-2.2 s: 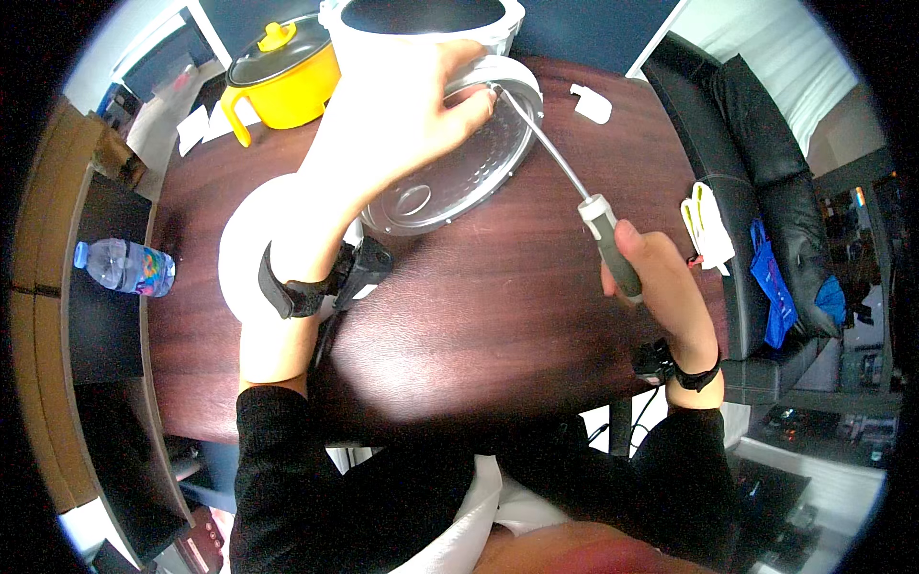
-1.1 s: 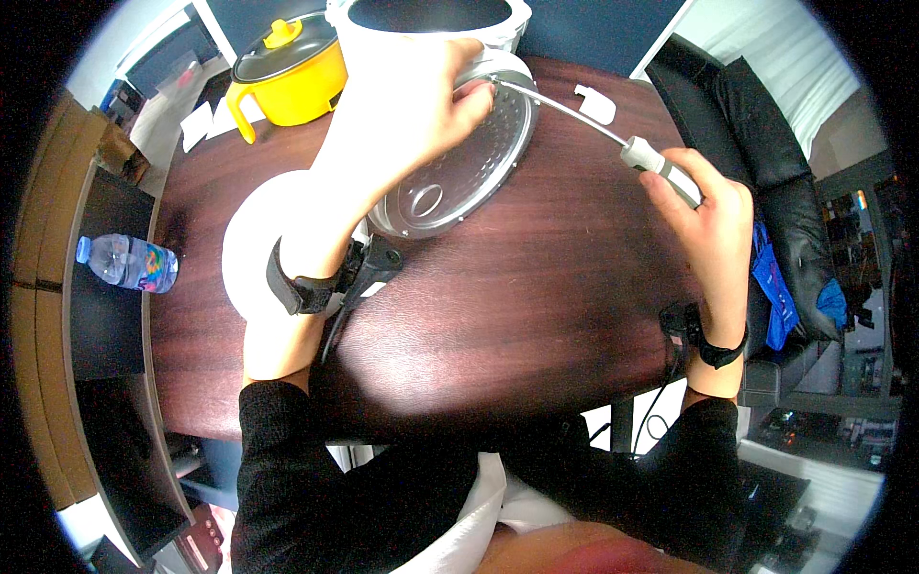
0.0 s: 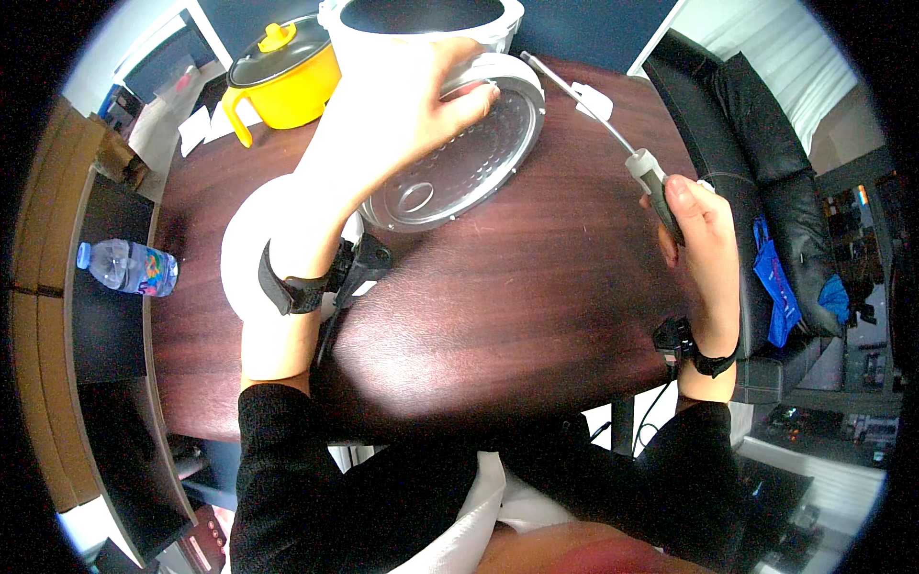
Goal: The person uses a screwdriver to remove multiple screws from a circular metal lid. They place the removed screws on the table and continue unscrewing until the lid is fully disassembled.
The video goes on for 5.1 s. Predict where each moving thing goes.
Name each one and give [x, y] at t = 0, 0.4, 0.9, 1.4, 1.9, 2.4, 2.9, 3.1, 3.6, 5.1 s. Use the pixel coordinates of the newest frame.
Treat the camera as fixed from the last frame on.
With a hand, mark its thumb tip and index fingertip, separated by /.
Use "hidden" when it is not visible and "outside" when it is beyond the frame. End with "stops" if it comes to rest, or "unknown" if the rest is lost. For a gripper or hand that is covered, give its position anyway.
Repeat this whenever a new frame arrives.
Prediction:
gray-handled screwdriver: [640, 161] [614, 185] [596, 239] [585, 233] stops
small silver screw: hidden hidden hidden hidden hidden [488, 83] [508, 80] [550, 128] [593, 188] hidden
left hand: [489, 94]/[466, 49] [491, 94]/[467, 48] [479, 89]/[461, 45] [485, 88]/[468, 46] [475, 92]/[469, 57] [480, 90]/[467, 59] [480, 91]/[466, 57] [480, 92]/[461, 48] [474, 92]/[443, 38] [458, 133]/[454, 74]
right hand: [667, 178]/[644, 209] [648, 195]/[619, 233] [612, 255]/[624, 251] [579, 192]/[589, 178] [490, 87]/[514, 90] [493, 94]/[511, 81] [509, 91]/[529, 85] [579, 131]/[594, 129] [598, 179]/[607, 180] [585, 181]/[599, 149]

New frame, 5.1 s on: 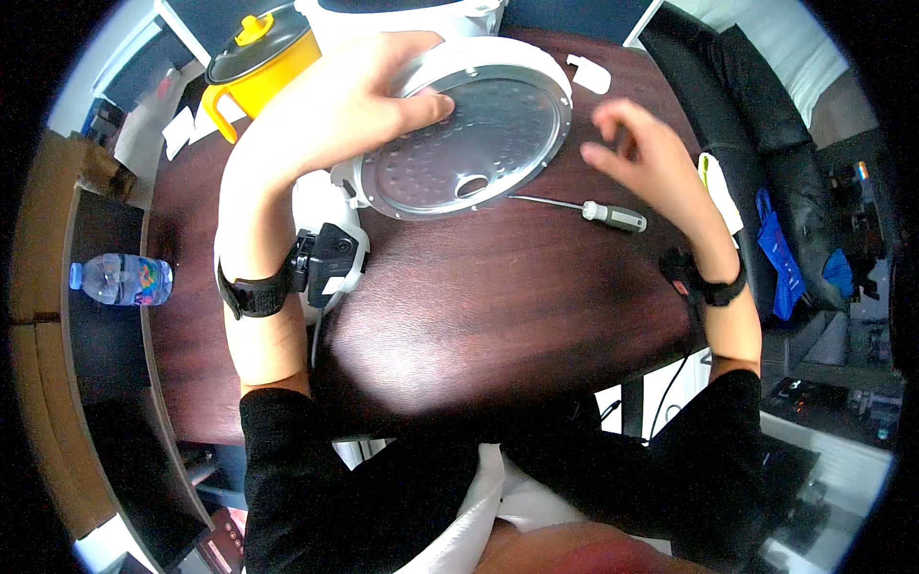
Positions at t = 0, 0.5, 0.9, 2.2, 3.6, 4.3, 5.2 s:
round metal lid with white rim: [459, 132] [481, 131] [439, 126] stops
gray-handled screwdriver: [590, 210] [590, 212] [638, 213] [585, 182] [606, 149] [669, 90] [612, 127]
left hand: [450, 114]/[442, 52] [496, 89]/[470, 60] [465, 82]/[438, 31] [471, 70]/[446, 32] [462, 71]/[434, 37] [474, 78]/[444, 45] [457, 66]/[425, 38]
right hand: [588, 157]/[601, 123] [608, 236]/[614, 219] [657, 233]/[637, 236] [600, 212]/[587, 203] [614, 182]/[621, 139] [701, 121]/[681, 67] [610, 151]/[625, 120]

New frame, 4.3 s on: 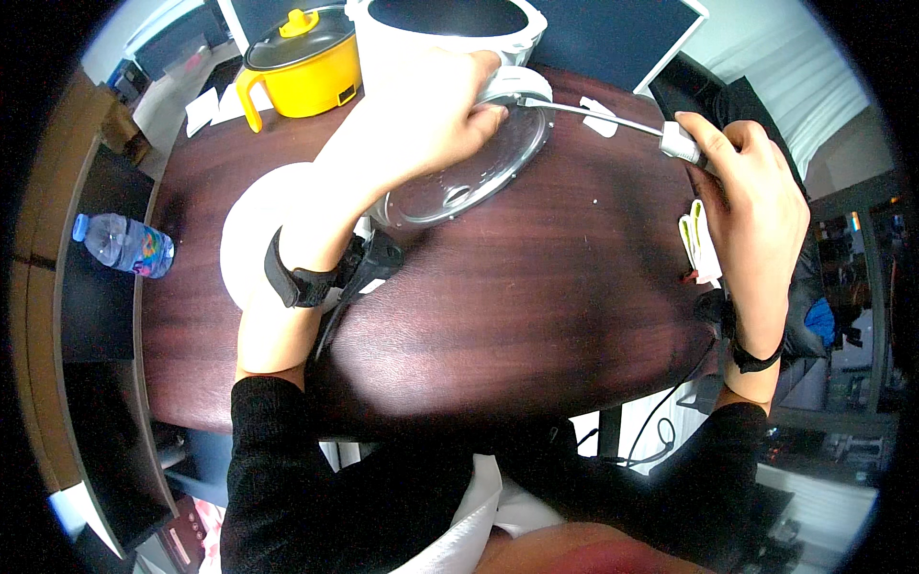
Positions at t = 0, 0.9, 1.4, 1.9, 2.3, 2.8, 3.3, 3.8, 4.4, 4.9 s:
gray-handled screwdriver: [672, 138] [619, 166] [596, 198] [620, 167] [605, 194] [632, 164] [595, 209] [636, 153] [599, 198] [600, 205]
left hand: [503, 107]/[480, 73] [489, 94]/[464, 64] [494, 101]/[469, 69] [486, 94]/[458, 71] [494, 99]/[466, 72] [491, 98]/[464, 70] [496, 102]/[466, 77] [492, 98]/[467, 69] [494, 99]/[468, 72] [499, 106]/[481, 69]
right hand: [697, 166]/[685, 118] [613, 187]/[629, 161] [608, 202]/[592, 234] [613, 186]/[626, 158] [616, 194]/[602, 234] [624, 183]/[645, 171] [610, 202]/[588, 251] [632, 165]/[653, 154] [590, 205]/[598, 235] [614, 198]/[598, 245]

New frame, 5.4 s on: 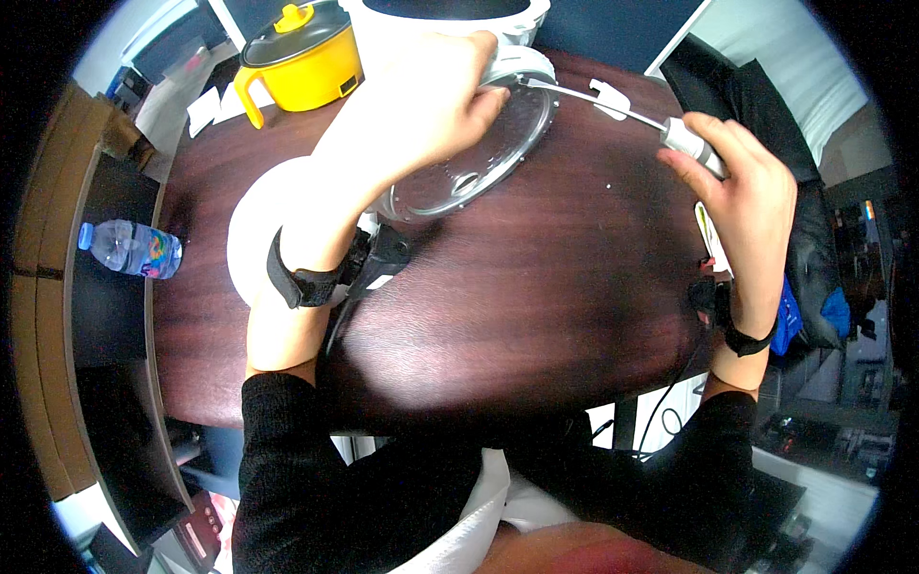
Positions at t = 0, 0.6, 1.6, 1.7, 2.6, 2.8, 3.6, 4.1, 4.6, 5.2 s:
gray-handled screwdriver: [673, 132] [627, 192] [596, 198] [597, 199] [598, 200] [623, 172] [604, 189] [607, 196] [609, 191] [654, 149]
left hand: [503, 90]/[477, 61] [508, 97]/[483, 66] [508, 85]/[478, 50] [508, 85]/[478, 51] [511, 88]/[483, 53] [509, 87]/[480, 50] [510, 84]/[478, 50] [509, 82]/[478, 51] [505, 71]/[475, 47] [499, 59]/[472, 50]
right hand: [666, 154]/[691, 125] [640, 189]/[623, 234] [617, 190]/[588, 236] [617, 190]/[588, 237] [605, 199]/[597, 244] [615, 186]/[632, 194] [620, 197]/[596, 222] [620, 209]/[597, 226] [613, 210]/[602, 219] [654, 172]/[666, 146]

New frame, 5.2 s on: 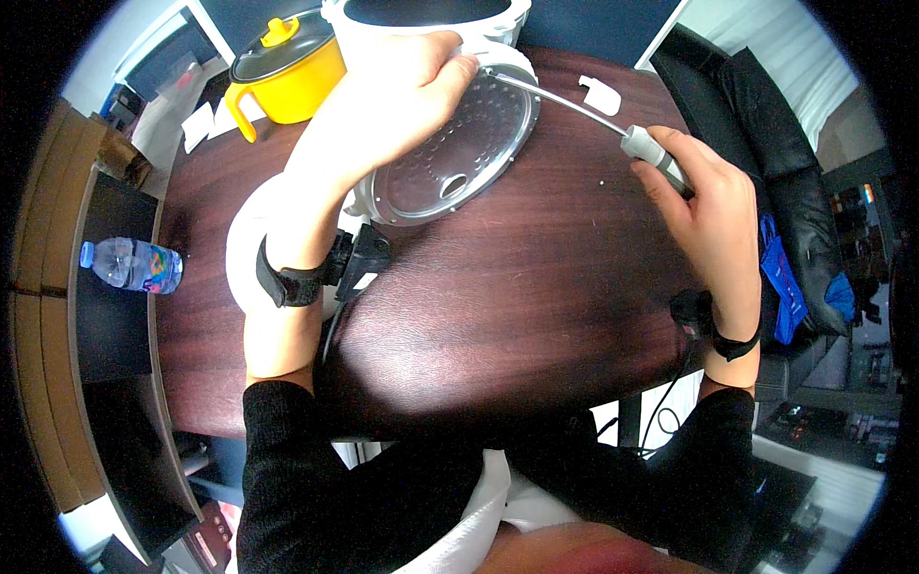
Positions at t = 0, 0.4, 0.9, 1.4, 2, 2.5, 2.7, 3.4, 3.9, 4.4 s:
gray-handled screwdriver: [635, 141] [648, 124] [660, 108] [664, 131] [608, 178] [618, 161] [642, 132] [609, 234] [586, 253] [586, 253]
left hand: [474, 62]/[449, 55] [479, 64]/[447, 64] [480, 64]/[446, 67] [487, 65]/[455, 72] [478, 63]/[452, 48] [477, 60]/[449, 62] [478, 57]/[448, 65] [488, 68]/[454, 64] [479, 70]/[454, 51] [479, 59]/[444, 71]
right hand: [639, 164]/[650, 137] [659, 152]/[669, 115] [676, 134]/[681, 94] [677, 160]/[683, 125] [617, 192]/[599, 201] [618, 182]/[624, 170] [648, 155]/[659, 126] [607, 250]/[623, 246] [544, 183]/[565, 165] [490, 79]/[510, 74]

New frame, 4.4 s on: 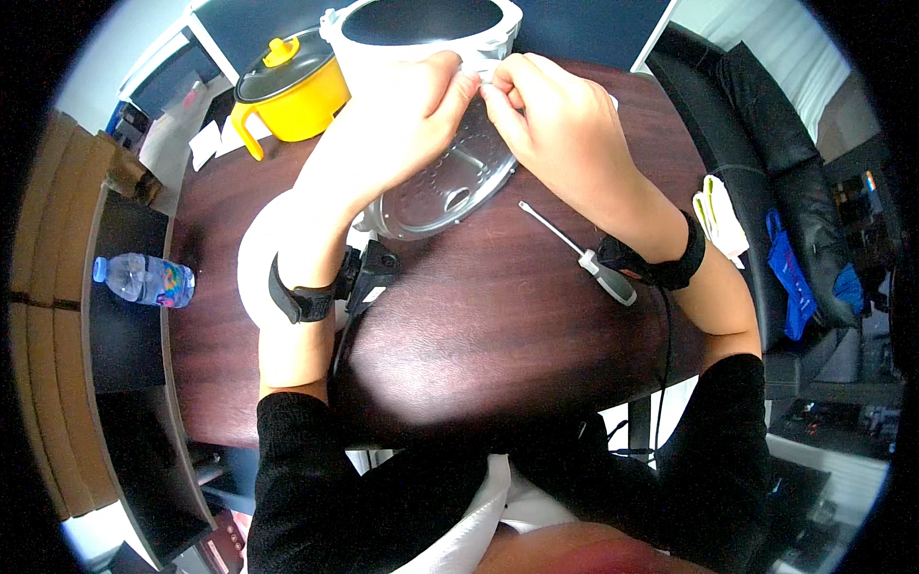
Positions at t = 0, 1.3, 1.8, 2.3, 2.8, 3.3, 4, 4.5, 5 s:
round metal lid with white rim: [447, 155] [452, 157] [452, 155] [458, 153] [465, 152] [464, 149] [477, 144] [458, 142] [453, 142]
gray-handled screwdriver: [589, 260] [589, 260] [589, 260] [589, 260] [589, 260] [589, 260] [589, 260] [589, 260] [615, 231]
small silver screw: [485, 79] [486, 80] [492, 89] [601, 186] [606, 194] stops
left hand: [475, 76]/[443, 88] [478, 72]/[449, 87] [481, 81]/[458, 78] [481, 80]/[453, 68] [489, 105]/[454, 61] [481, 113]/[450, 79] [473, 124]/[458, 81] [468, 107]/[451, 84] [484, 98]/[460, 76]
right hand: [487, 94]/[506, 88] [487, 96]/[505, 86] [495, 103]/[511, 90] [601, 177]/[617, 184] [617, 187]/[624, 195] [555, 145]/[560, 107] [528, 122]/[535, 97] [584, 259]/[605, 227] [616, 247]/[607, 237]

